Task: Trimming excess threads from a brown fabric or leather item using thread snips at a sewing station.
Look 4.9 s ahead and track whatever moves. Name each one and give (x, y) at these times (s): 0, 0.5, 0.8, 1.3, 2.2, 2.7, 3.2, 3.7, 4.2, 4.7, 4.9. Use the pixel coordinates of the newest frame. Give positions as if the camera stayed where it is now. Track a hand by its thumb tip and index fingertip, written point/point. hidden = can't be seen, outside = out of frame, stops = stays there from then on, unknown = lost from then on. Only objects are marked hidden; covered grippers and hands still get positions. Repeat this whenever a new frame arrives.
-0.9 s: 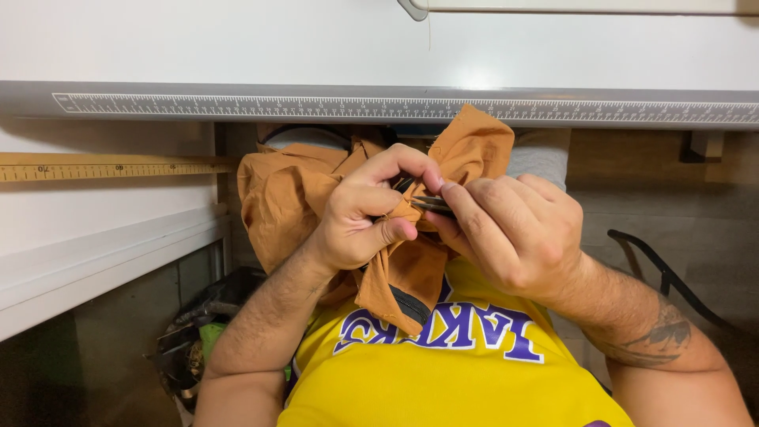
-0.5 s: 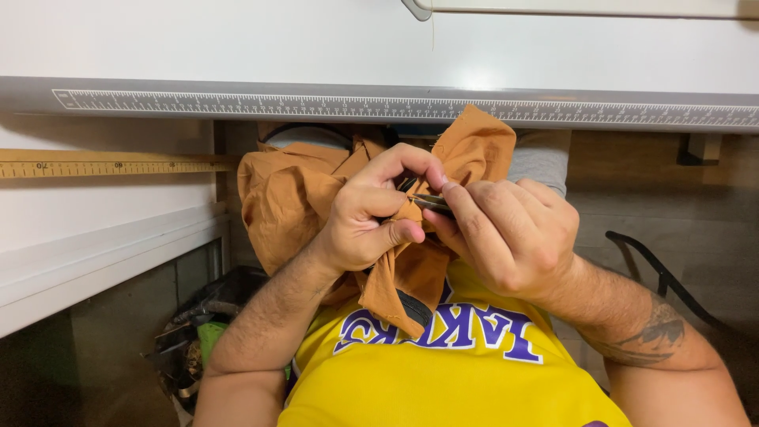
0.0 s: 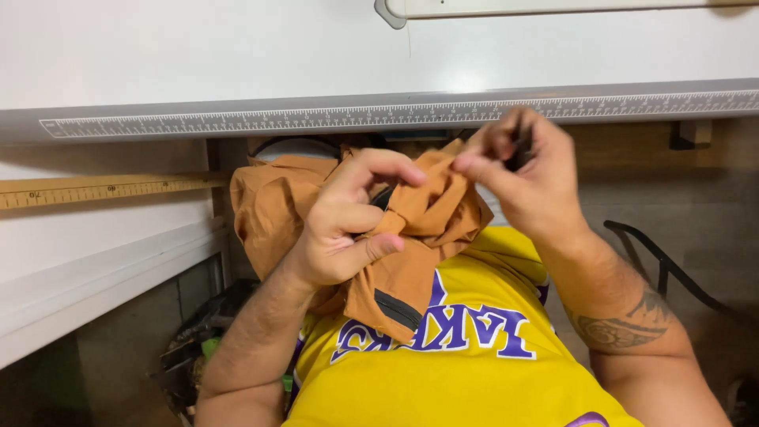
brown zippered fabric garment: (397, 225) (391, 223) (404, 223) (414, 219) (398, 225) (397, 226) (397, 227) (392, 218) stops
dark metal thread snips: (519, 148) (569, 179) (528, 123) (453, 213) (442, 207) (439, 207) (522, 155) (558, 158) (560, 126) (499, 183) (441, 209)
left hand: (395, 235)/(374, 240) (401, 189)/(346, 200) (415, 240)/(377, 242) (420, 238)/(394, 238) (416, 243)/(397, 239) (416, 246)/(386, 239) (410, 249)/(379, 244) (381, 209)/(346, 217) (411, 228)/(371, 241) (392, 232)/(378, 244) (395, 233)/(387, 246)
right hand: (468, 153)/(509, 149) (501, 153)/(553, 176) (470, 125)/(512, 140) (441, 234)/(459, 188) (440, 213)/(457, 185) (434, 213)/(451, 185) (479, 177)/(512, 150) (486, 155)/(539, 163) (483, 137)/(532, 138) (493, 215)/(476, 165) (433, 220)/(450, 183)

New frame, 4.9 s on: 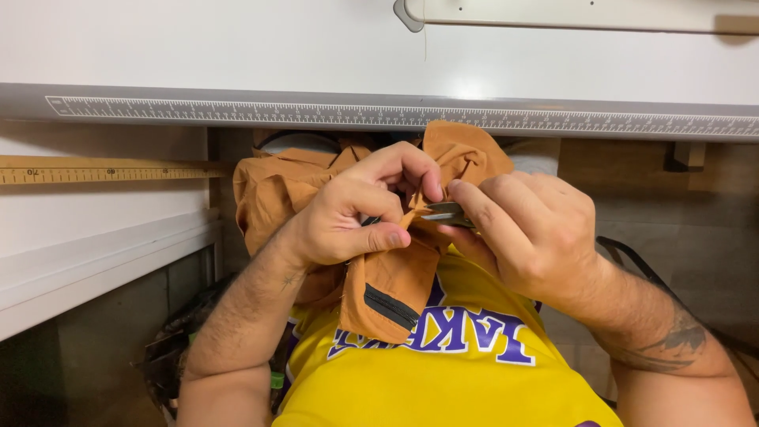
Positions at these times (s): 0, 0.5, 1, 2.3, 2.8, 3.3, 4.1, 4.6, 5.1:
dark metal thread snips: (448, 215) (439, 212) (535, 153) (466, 199) (432, 209) (432, 210) (552, 153) (541, 133) (441, 213)
left hand: (406, 236)/(393, 248) (409, 240)/(390, 249) (405, 244)/(395, 253) (410, 238)/(394, 231) (412, 238)/(411, 234) (412, 242)/(414, 234) (397, 211)/(361, 221) (418, 237)/(388, 248) (416, 243)/(362, 250)
right hand: (440, 225)/(458, 190) (433, 220)/(452, 191) (476, 180)/(505, 156) (462, 214)/(469, 178) (430, 220)/(442, 190) (429, 219)/(443, 189) (479, 148)/(532, 162) (473, 141)/(519, 149) (442, 221)/(444, 186)

